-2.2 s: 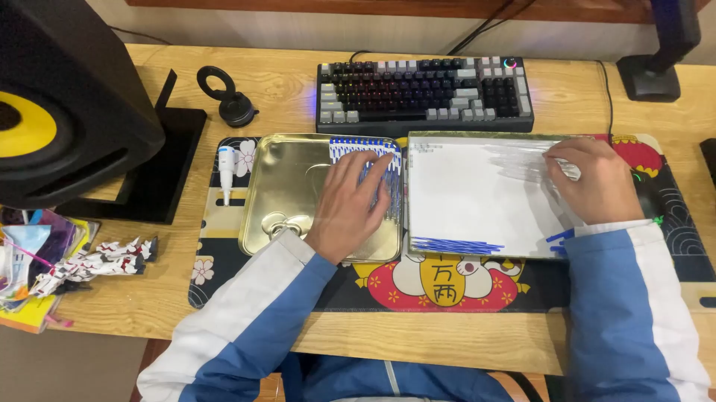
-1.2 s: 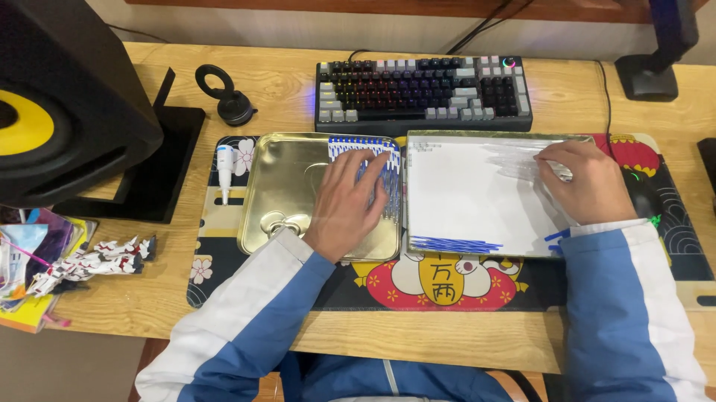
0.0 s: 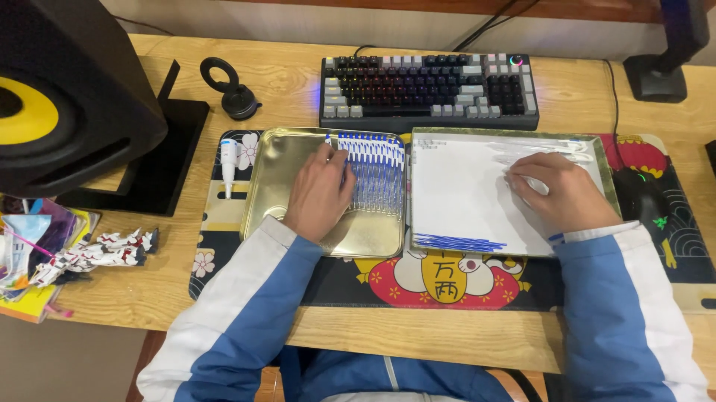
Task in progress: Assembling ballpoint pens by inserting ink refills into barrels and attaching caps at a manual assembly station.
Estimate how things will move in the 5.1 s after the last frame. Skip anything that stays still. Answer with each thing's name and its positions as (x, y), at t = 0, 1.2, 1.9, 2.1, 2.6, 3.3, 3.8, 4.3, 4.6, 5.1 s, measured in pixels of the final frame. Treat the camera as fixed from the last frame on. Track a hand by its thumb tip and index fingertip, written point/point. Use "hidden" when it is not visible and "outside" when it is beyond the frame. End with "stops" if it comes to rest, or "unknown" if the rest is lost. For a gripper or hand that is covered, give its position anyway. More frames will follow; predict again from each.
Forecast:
clear ballpoint pen with white clip: (326, 159) (310, 159) (317, 166) (318, 167) (319, 167) (318, 168) (309, 165) (301, 163) (309, 154) (401, 201)
left hand: (349, 168)/(345, 162) (305, 164)/(312, 155) (340, 163)/(333, 150) (341, 163)/(335, 159) (352, 161)/(347, 155) (357, 166)/(351, 144) (333, 154)/(329, 135) (297, 162)/(297, 156) (312, 152)/(311, 158) (411, 201)/(418, 178)
right hand: (512, 180)/(510, 172) (514, 180)/(512, 172) (513, 180)/(511, 173) (514, 180)/(512, 171) (513, 183)/(512, 175) (513, 182)/(512, 173) (514, 182)/(512, 173) (513, 182)/(512, 171) (514, 178)/(511, 170) (417, 252)/(408, 247)

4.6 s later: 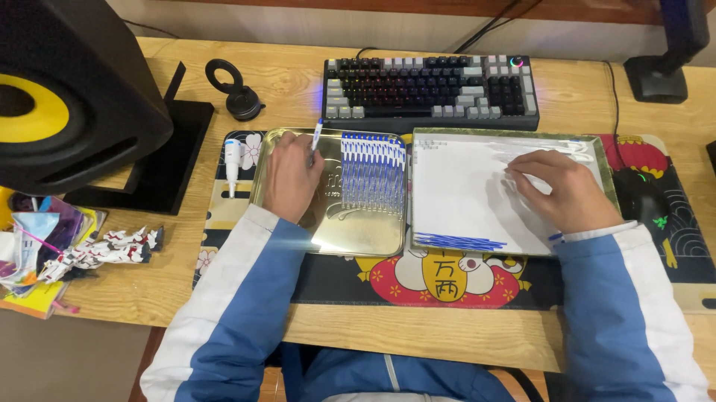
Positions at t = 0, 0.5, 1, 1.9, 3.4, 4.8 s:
clear ballpoint pen with white clip: (311, 154) (401, 200) (413, 206) (422, 203) (415, 207) (417, 214)
blue plastic pen plunger: hidden hidden hidden hidden (544, 180) (580, 218)
left hand: (314, 152)/(313, 158) (410, 200)/(418, 177) (413, 216)/(430, 191) (410, 224)/(431, 186) (402, 223)/(433, 189) (405, 228)/(439, 198)
right hand: (513, 177)/(510, 169) (416, 250)/(408, 244) (415, 253)/(407, 246) (413, 254)/(416, 257) (567, 184)/(555, 174) (576, 212)/(583, 221)

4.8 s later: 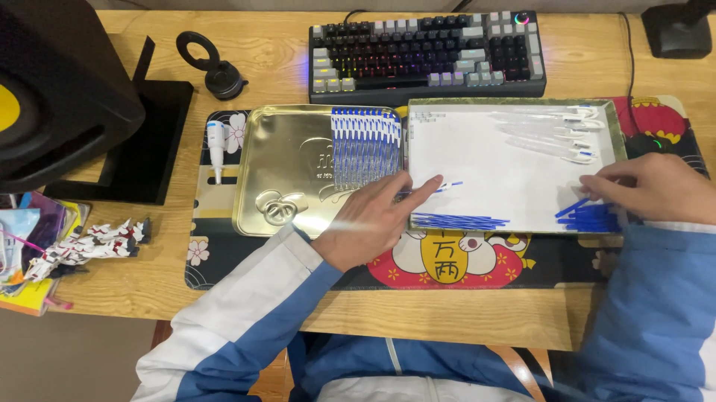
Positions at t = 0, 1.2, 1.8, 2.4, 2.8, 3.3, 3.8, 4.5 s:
clear ballpoint pen with white clip: (414, 194) (379, 128) (361, 126) (360, 130) stops
thin blue ink refill: hidden (460, 167) (448, 214) hidden hidden hidden hidden hidden
small metal pen spring: hidden hidden (444, 127) (439, 130) (413, 129) (410, 129) (419, 125) hidden
left hand: (402, 210)/(436, 177) (383, 130)/(405, 123) (363, 132)/(382, 119) (363, 134)/(380, 121) (359, 137)/(378, 122) (358, 140)/(377, 125) stops
right hand: (585, 184)/(592, 193) (477, 182)/(475, 171) (463, 214)/(456, 206) (447, 168)/(437, 142) (421, 168)/(403, 144) (416, 171)/(404, 142) (427, 165)/(420, 137) (469, 132)/(485, 93)

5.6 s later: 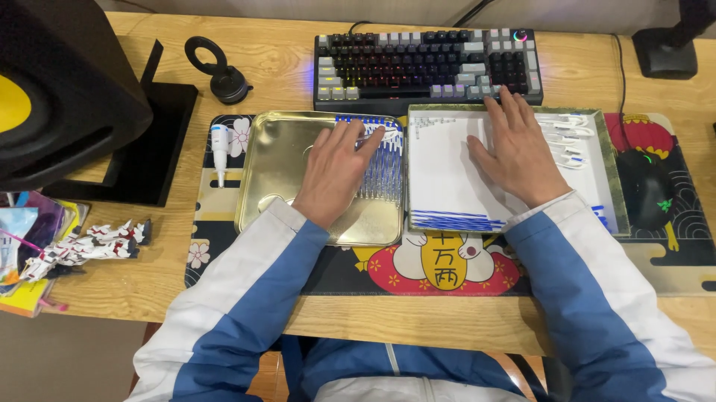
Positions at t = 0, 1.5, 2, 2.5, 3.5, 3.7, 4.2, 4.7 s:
clear ballpoint pen with white clip: (362, 140) (364, 142) (365, 142) (366, 142) (413, 164) (421, 168) (522, 170) (557, 127)
left hand: (360, 149)/(381, 134) (362, 150)/(383, 135) (363, 152)/(384, 136) (362, 152)/(386, 135) (399, 175)/(425, 164) (401, 176)/(428, 164) (393, 163)/(417, 150) (394, 167)/(414, 153)
right hand: (470, 139)/(486, 103) (475, 139)/(486, 100) (475, 140)/(486, 101) (481, 129)/(482, 101) (425, 172)/(423, 163) (429, 179)/(429, 173) (530, 174)/(533, 165) (568, 134)/(572, 127)

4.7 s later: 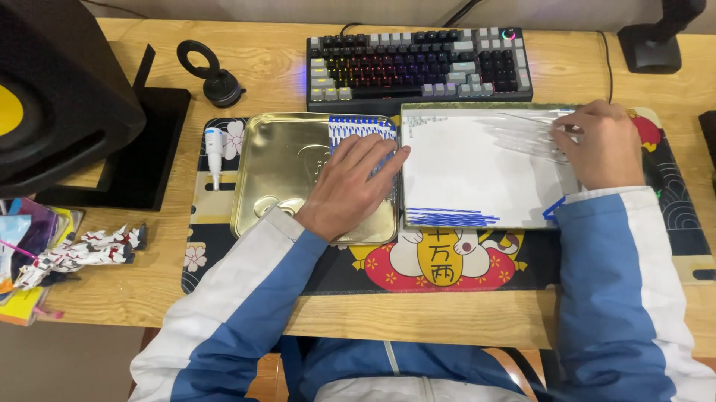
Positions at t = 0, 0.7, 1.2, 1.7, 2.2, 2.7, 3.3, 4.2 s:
left hand: (386, 166)/(405, 151) (375, 171)/(390, 150) (358, 163)/(358, 135) (357, 159)/(351, 132) (339, 151)/(337, 131) (330, 148)/(328, 147) (333, 152)/(328, 154) (329, 149)/(328, 146)
right hand: (557, 130)/(560, 124) (464, 127)/(470, 100) (459, 132)/(471, 100) (462, 133)/(473, 97) (462, 137)/(471, 102) stops

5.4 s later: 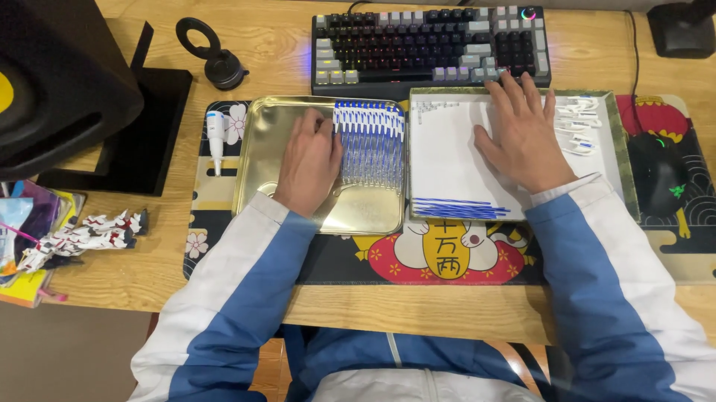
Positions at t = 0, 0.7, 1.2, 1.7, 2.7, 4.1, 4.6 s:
clear ballpoint pen with white clip: (337, 141) (311, 136) (375, 139) (393, 146) (399, 150) (416, 171) (413, 169)
left hand: (336, 136)/(332, 135) (311, 143)/(312, 130) (377, 146)/(386, 120) (389, 160)/(406, 128) (389, 169)/(405, 137) (398, 181)/(422, 155) (397, 181)/(421, 156)
right hand: (478, 127)/(489, 83) (477, 128)/(489, 83) (469, 127)/(463, 128) (385, 208)/(389, 207) (389, 200)/(392, 204) (618, 207)/(608, 192) (506, 131)/(504, 96)

